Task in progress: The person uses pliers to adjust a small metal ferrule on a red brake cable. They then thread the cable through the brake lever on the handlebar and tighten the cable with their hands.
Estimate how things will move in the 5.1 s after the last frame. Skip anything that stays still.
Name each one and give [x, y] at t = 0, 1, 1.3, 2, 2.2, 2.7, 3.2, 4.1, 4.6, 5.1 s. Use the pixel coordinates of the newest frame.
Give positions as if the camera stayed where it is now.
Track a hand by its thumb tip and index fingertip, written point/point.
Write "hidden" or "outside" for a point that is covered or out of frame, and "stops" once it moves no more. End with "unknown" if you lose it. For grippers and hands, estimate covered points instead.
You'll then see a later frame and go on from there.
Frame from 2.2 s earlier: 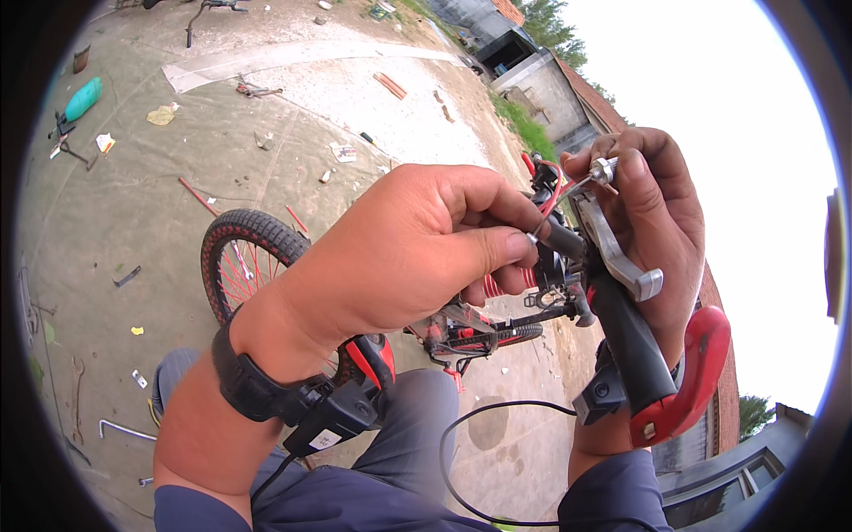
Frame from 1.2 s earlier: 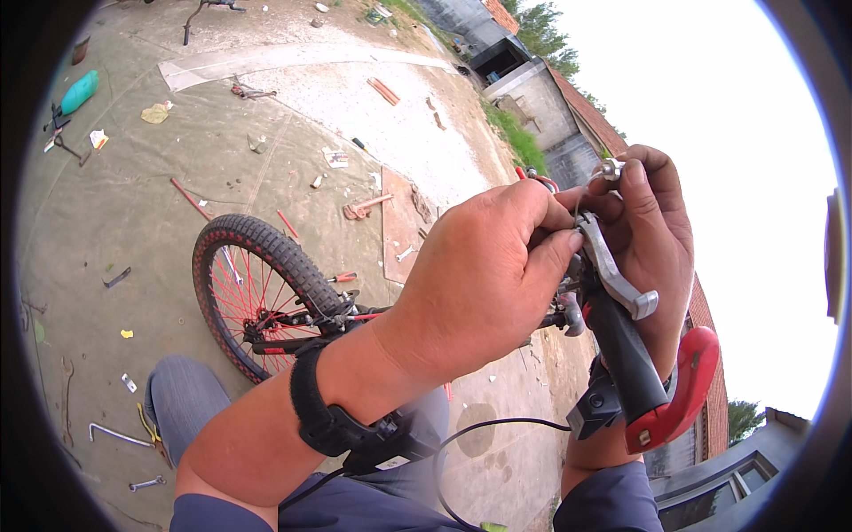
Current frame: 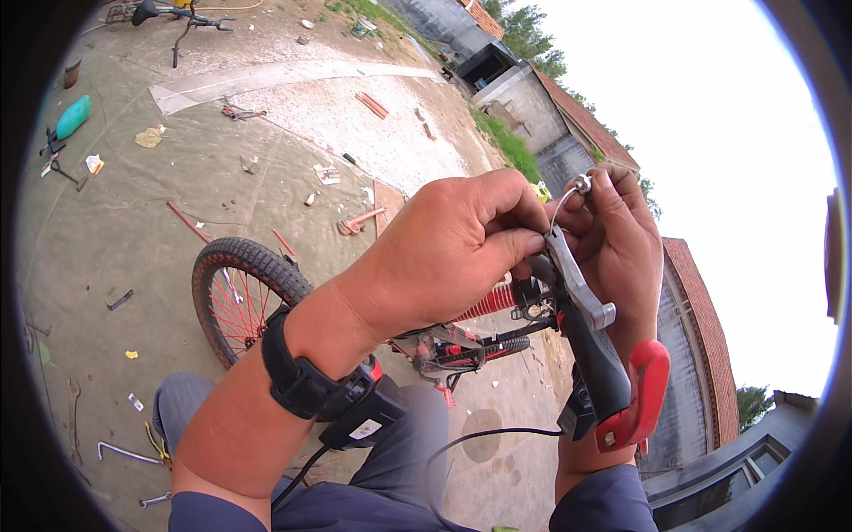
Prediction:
red and black bicycle: [490, 301] [519, 297] [511, 302] [498, 312] [496, 310] [488, 308] [482, 304] [558, 312] [567, 318] [547, 312]
red brake cable: [562, 202] [562, 206] [545, 200] [528, 181] [526, 178] [584, 166] [575, 170] [589, 166] [561, 189] [577, 154]
silver barrel adjuster: [582, 184] [576, 189] [551, 175] [540, 186] [536, 197] [541, 217] [537, 229] [519, 210] [528, 211] [500, 209]
left hand: [529, 241]/[536, 231] [531, 248]/[532, 239] [524, 254]/[524, 242] [570, 392]/[613, 348] [566, 394]/[622, 348] [575, 383]/[614, 335] [570, 384]/[611, 346] [496, 289]/[518, 264] [513, 292]/[503, 258] [524, 289]/[481, 235]
right hand: [603, 173]/[585, 173] [595, 172]/[581, 167] [568, 160]/[555, 151] [553, 168]/[546, 163] [542, 178]/[538, 171] [545, 202]/[533, 190] [543, 215]/[525, 208] [536, 203]/[515, 192] [549, 214]/[544, 185] [505, 219]/[506, 197]

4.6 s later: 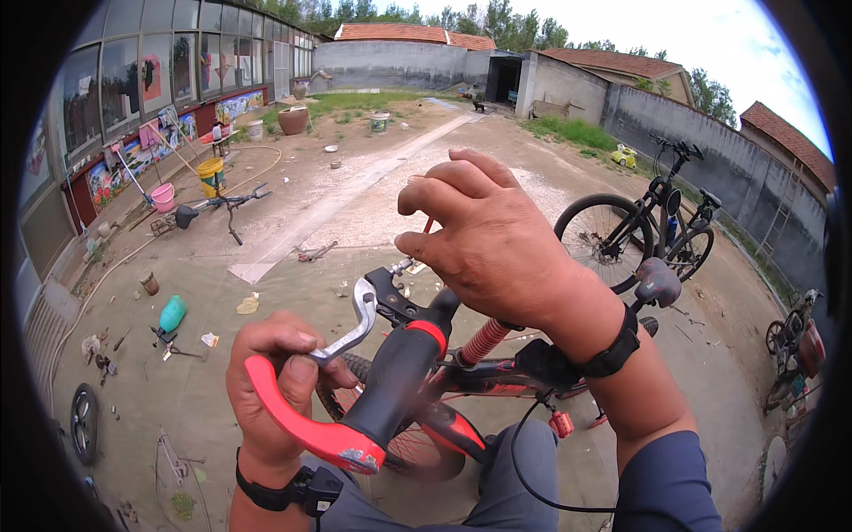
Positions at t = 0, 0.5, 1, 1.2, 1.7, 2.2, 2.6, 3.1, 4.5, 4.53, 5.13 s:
red and black bicycle: [482, 343] [497, 336] [496, 337] [496, 333] [492, 338] [494, 344] [493, 356] stops
red brake cable: [429, 223] [450, 169] [447, 179] stops
silver barrel adjuster: [402, 266] [387, 277] [377, 275] [376, 276] [373, 280] [375, 278] [370, 274] [356, 271] [367, 267] stops
left hand: [306, 358]/[301, 339] [288, 357]/[282, 333] [273, 356]/[269, 334] [269, 359]/[266, 334] [261, 354]/[264, 321] [363, 406]/[326, 339] [365, 437]/[277, 342] [331, 416]/[285, 346] [355, 412]/[303, 340] stops
right hand: [437, 250]/[402, 237] [402, 280]/[390, 264] [390, 282]/[378, 267] [389, 282]/[380, 268] [384, 291]/[374, 271] [387, 288]/[378, 269] [382, 280]/[374, 263] [373, 276]/[362, 261] [381, 273]/[373, 254] [381, 274]/[373, 254] [385, 278]/[379, 258]

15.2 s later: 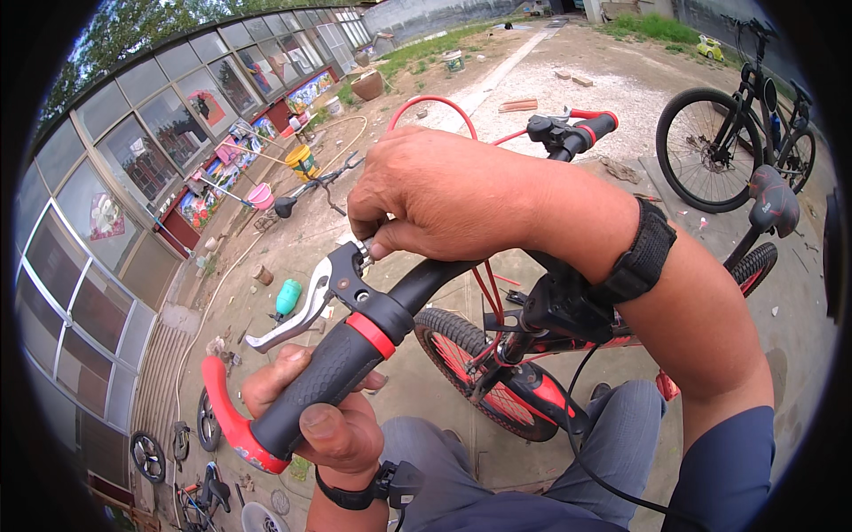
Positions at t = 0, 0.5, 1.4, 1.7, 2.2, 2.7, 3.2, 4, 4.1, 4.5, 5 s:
red and black bicycle: [514, 346] [521, 335] [523, 323] [524, 320] [522, 319] [533, 316] [532, 316] [514, 322] [513, 319] [502, 323] [492, 328]
red brake cable: [426, 97] [427, 93] [398, 211] [406, 219] [404, 229] [431, 179] [431, 171] [439, 156] [433, 156] [423, 189] [423, 205]
left hand: [309, 419]/[290, 340] [313, 414]/[286, 342] [320, 410]/[293, 343] [322, 411]/[291, 342] [320, 419]/[291, 344] [308, 407]/[287, 341] [314, 410]/[289, 342] [328, 410]/[299, 337] [331, 413]/[301, 343] [343, 414]/[306, 344] [333, 421]/[294, 345]
right hand: [383, 254]/[383, 237] [398, 223]/[380, 210] [418, 196]/[409, 190] [432, 214]/[420, 206] [425, 229]/[412, 221] [465, 166]/[450, 158] [464, 159]/[452, 152] [481, 141]/[473, 137] [473, 144]/[465, 140] [436, 185]/[422, 181] [428, 192]/[414, 190]

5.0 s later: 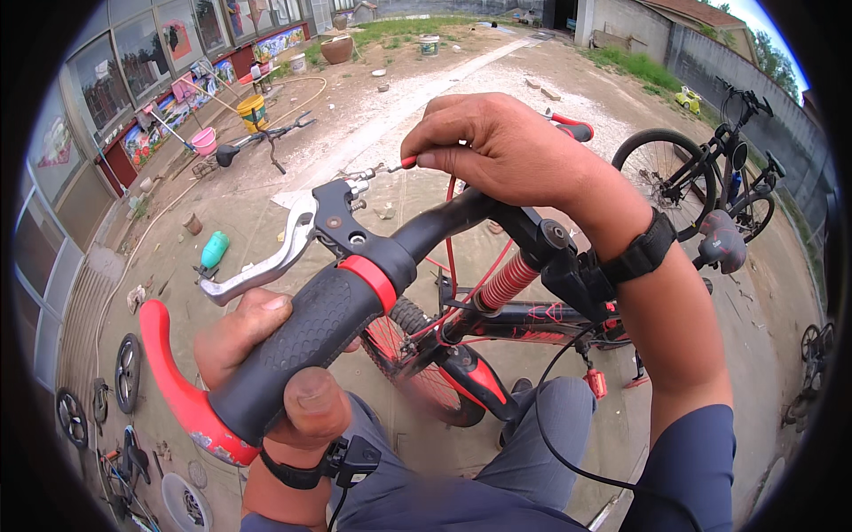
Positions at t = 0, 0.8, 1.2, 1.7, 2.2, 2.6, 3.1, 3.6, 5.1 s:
red brake cable: [409, 162] [413, 132] [413, 137] [419, 137] [424, 131] [425, 133] [409, 137] [415, 136] [419, 135]
left hand: [309, 396]/[249, 294] [440, 328]/[434, 313] [429, 333]/[429, 327] [396, 340]/[394, 327] [405, 344]/[405, 327] [407, 349]/[399, 351] [405, 359]/[395, 362] [405, 359]/[396, 351] [410, 345]/[410, 337]
right hand: [418, 150]/[403, 145] [422, 137]/[409, 130] [422, 141]/[409, 134] [427, 145]/[415, 137] [432, 142]/[422, 136] stops

